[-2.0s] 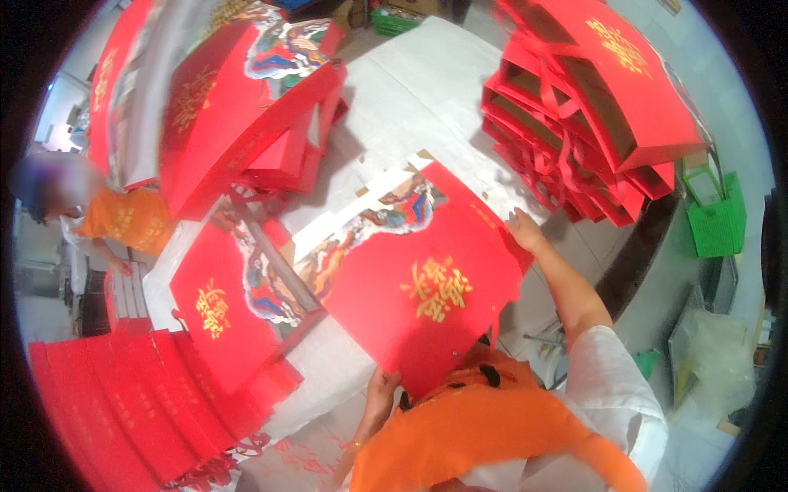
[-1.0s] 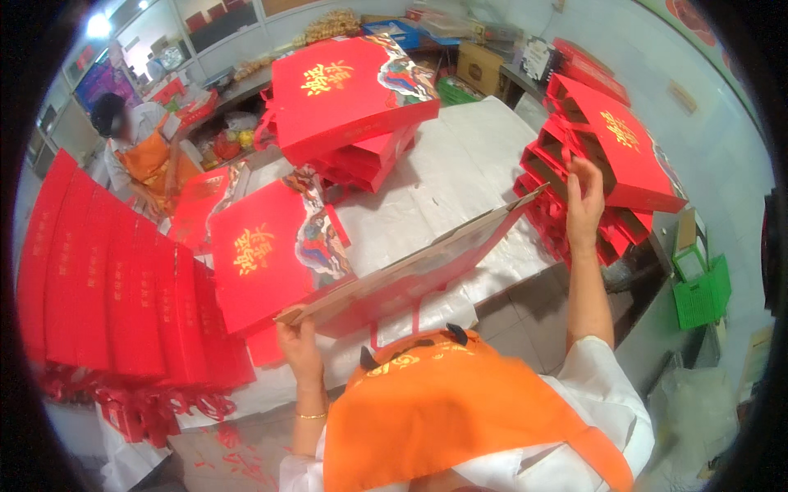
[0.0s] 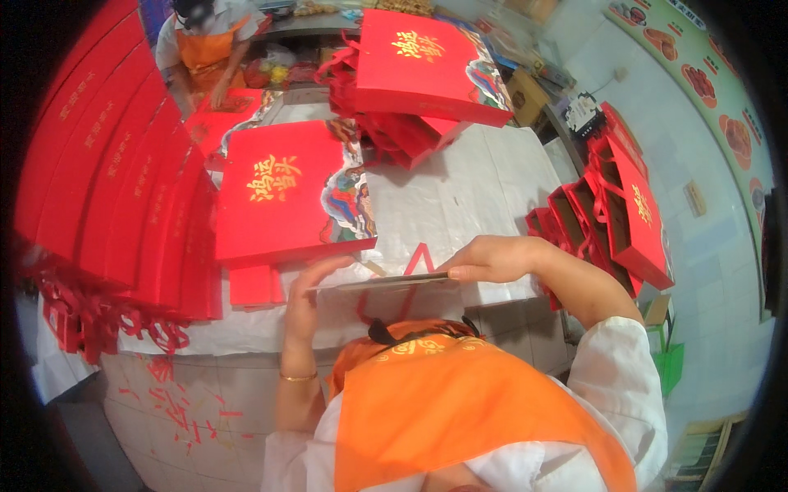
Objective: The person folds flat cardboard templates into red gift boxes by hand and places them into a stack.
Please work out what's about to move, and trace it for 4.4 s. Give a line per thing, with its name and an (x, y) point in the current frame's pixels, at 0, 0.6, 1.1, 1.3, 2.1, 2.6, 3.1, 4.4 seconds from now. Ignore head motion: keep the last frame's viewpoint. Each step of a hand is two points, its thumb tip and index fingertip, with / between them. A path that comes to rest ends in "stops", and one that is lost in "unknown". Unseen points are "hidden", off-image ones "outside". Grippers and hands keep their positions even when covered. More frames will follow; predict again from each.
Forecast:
red cardboard gift box with ribbon handles: (394, 289) (397, 277) (431, 288) (439, 289) (444, 247) (456, 240) (450, 239) (476, 233)
left hand: (310, 276)/(344, 263) (326, 260)/(360, 248) (352, 260)/(367, 226) (371, 260)/(356, 213) (380, 239)/(367, 193) (356, 216)/(356, 196) (363, 219)/(369, 206) (357, 207)/(354, 193)
right hand: (451, 277)/(441, 277) (451, 270)/(444, 262) (454, 269)/(458, 267) (436, 258)/(438, 251) (405, 227)/(385, 199) (393, 219)/(378, 184) (505, 219)/(499, 216) (555, 236)/(542, 218)

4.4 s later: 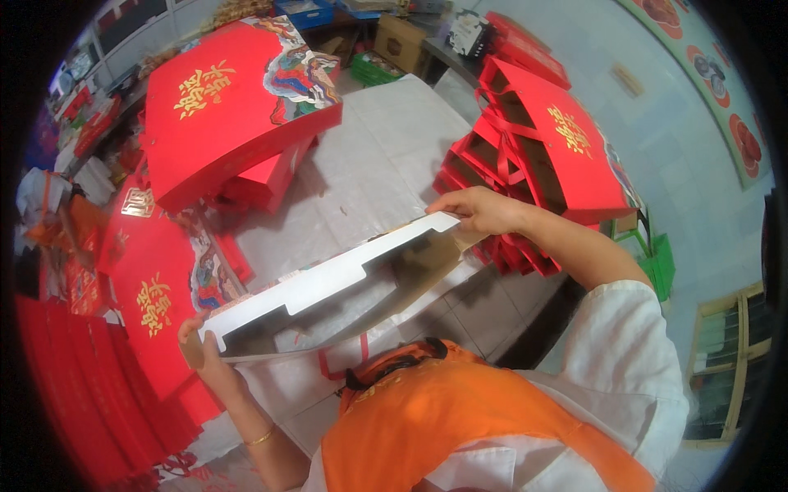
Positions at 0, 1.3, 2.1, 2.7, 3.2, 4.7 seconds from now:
red cardboard gift box with ribbon handles: (339, 295) (334, 297) (347, 301) (345, 295) (355, 296) (354, 299)
left hand: (209, 335)/(198, 322) (230, 352)/(212, 337) (255, 355)/(205, 318) (237, 337)/(208, 313) (200, 351)/(203, 344) (285, 359)/(281, 335)
right hand: (455, 231)/(429, 214) (437, 217)/(417, 201) (439, 229)/(426, 208) (440, 223)/(433, 212) (426, 223)/(439, 226) (443, 270)/(423, 259)

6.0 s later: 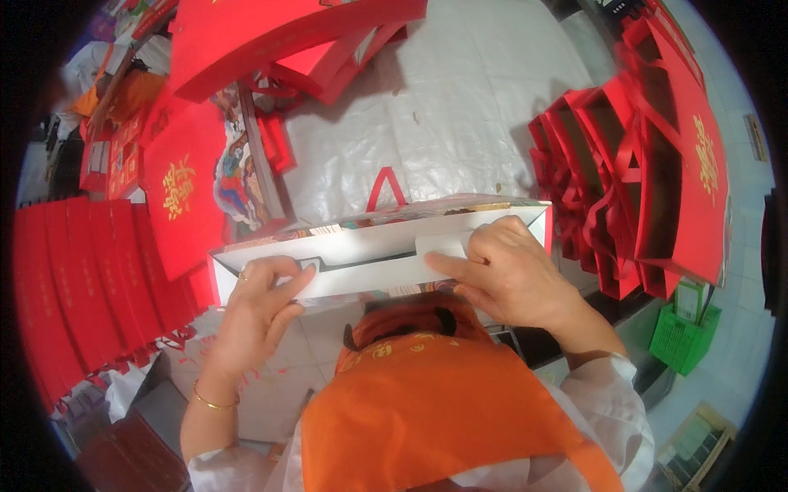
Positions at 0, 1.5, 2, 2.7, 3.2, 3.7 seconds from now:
red cardboard gift box with ribbon handles: (382, 252) (376, 248) (374, 233) (363, 242) (365, 248) (375, 233)
left hand: (296, 309)/(307, 273) (305, 303)/(319, 266) (319, 303)/(281, 217) (328, 283)/(284, 219) (303, 289)/(252, 229) (300, 285)/(253, 230)
right hand: (469, 287)/(442, 261) (465, 278)/(454, 244) (455, 267)/(455, 180) (440, 263)/(420, 200) (454, 255)/(440, 192) (513, 196)/(519, 159)

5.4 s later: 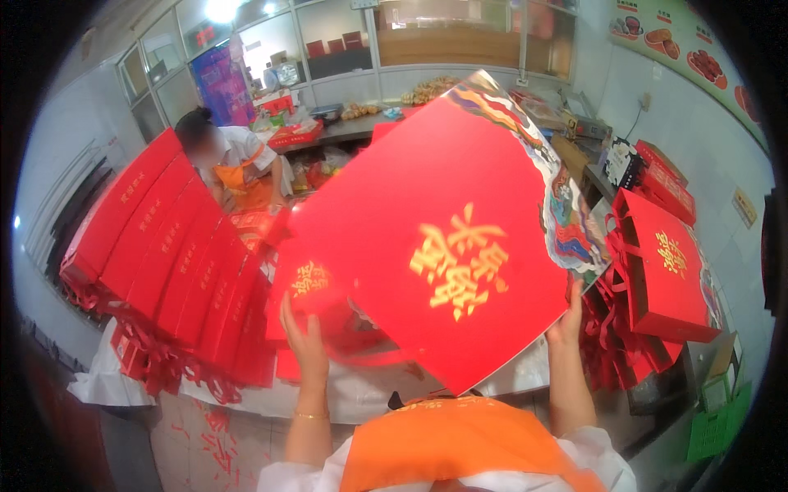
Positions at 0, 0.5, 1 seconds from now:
red cardboard gift box with ribbon handles: (449, 236) (352, 297) (324, 322)
left hand: (305, 310)/(285, 289) (327, 383)/(320, 366) (308, 382)/(295, 369)
right hand: (578, 285)/(564, 271) (464, 304)/(449, 297) (413, 305)/(403, 303)

